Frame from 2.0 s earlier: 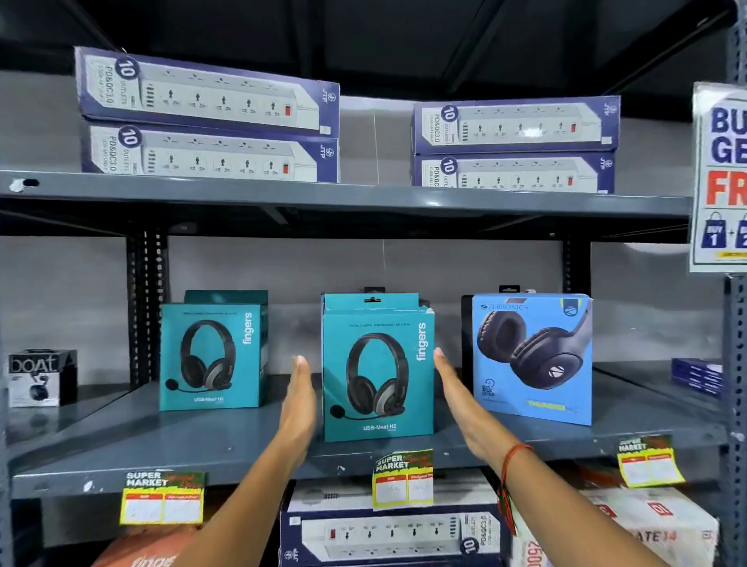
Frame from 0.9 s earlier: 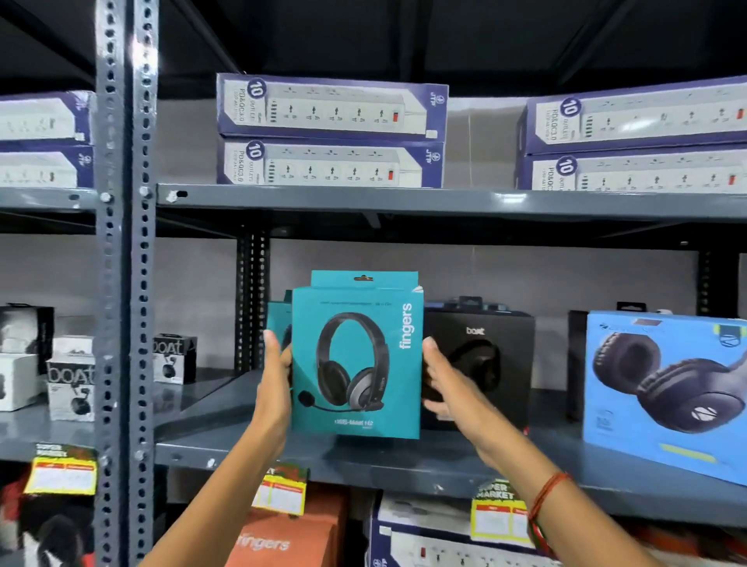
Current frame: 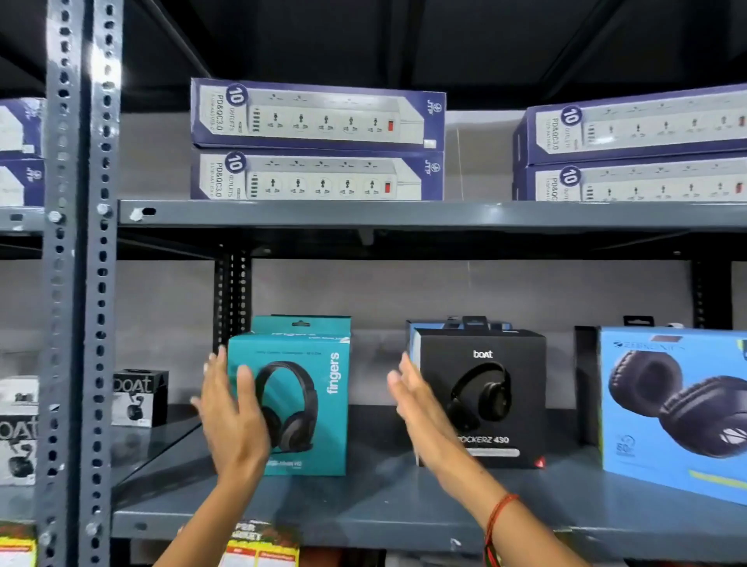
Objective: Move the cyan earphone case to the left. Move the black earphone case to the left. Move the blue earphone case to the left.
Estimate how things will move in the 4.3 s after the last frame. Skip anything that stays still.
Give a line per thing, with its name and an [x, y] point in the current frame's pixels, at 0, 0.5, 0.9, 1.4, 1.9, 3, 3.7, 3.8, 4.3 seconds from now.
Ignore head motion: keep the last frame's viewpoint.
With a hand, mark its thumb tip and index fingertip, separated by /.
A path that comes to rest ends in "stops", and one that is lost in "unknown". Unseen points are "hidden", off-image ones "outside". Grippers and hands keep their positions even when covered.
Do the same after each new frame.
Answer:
black boAt Rockerz headphone box: [481, 397] [481, 397] [488, 400] [498, 365] [373, 425] [343, 426] stops
blue Zebronics headphone box: [679, 409] [679, 409] [679, 409] [679, 409] [679, 409] [679, 409] [697, 411] [703, 407] [731, 376]
left hand: [237, 367]/[221, 350] [408, 369]/[400, 374] [423, 375]/[420, 400] [425, 333]/[403, 365] [306, 419]/[293, 436] [583, 326]/[555, 326] [600, 374]/[616, 396] [599, 362]/[618, 388] [601, 330]/[588, 377]
right hand: [390, 374]/[402, 350] [563, 374]/[568, 372] [566, 385]/[538, 389] [617, 327]/[564, 364] [479, 394]/[440, 395] outside/[742, 315] outside outside outside

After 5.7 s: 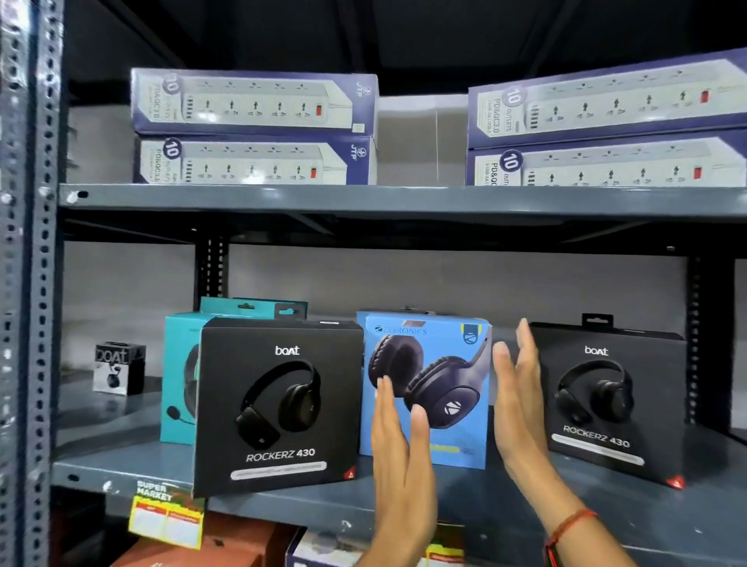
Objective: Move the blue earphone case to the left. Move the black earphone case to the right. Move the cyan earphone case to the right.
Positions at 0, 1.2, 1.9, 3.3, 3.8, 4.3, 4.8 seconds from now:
teal Fingers headset box: [183, 374] [183, 374] [183, 374] [183, 374] [219, 378] [245, 381] [239, 384]
black boAt Rockerz headphone box: [280, 406] [306, 380] [610, 405] [522, 386] stops
left hand: [404, 397]/[375, 362] [107, 352]/[221, 378] [512, 359]/[506, 389] [139, 350]/[145, 345] [169, 343]/[209, 364] [180, 346]/[224, 359] [169, 349]/[161, 311]
right hand: [495, 343]/[515, 316] [400, 329]/[354, 361] outside/[715, 391] [276, 337]/[303, 331] [295, 346]/[250, 361] [305, 348]/[273, 363] [312, 350]/[342, 318]

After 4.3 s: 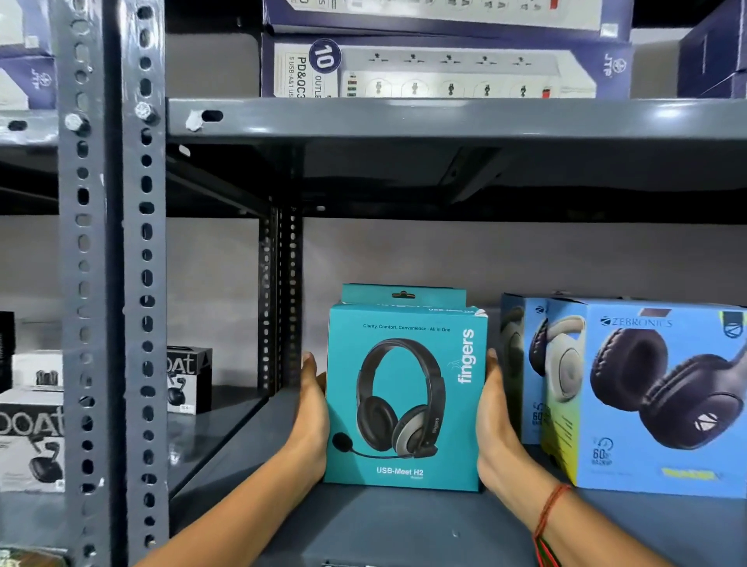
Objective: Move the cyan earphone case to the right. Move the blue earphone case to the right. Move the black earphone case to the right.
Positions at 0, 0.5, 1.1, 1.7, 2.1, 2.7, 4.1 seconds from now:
teal Fingers headset box: [405, 396] [385, 400] stops
blue Zebronics headphone box: [659, 399] [659, 399] [657, 401] [629, 400] [641, 406] [662, 403] [662, 403]
left hand: [304, 351]/[354, 366] [391, 367]/[362, 305] [532, 347]/[567, 369] [514, 358]/[562, 385] [518, 360]/[586, 391] [724, 337]/[651, 285] outside
right hand: [492, 349]/[437, 370] [650, 361]/[634, 309] [740, 353]/[683, 374] [714, 348]/[649, 370] [737, 362]/[675, 386] outside outside

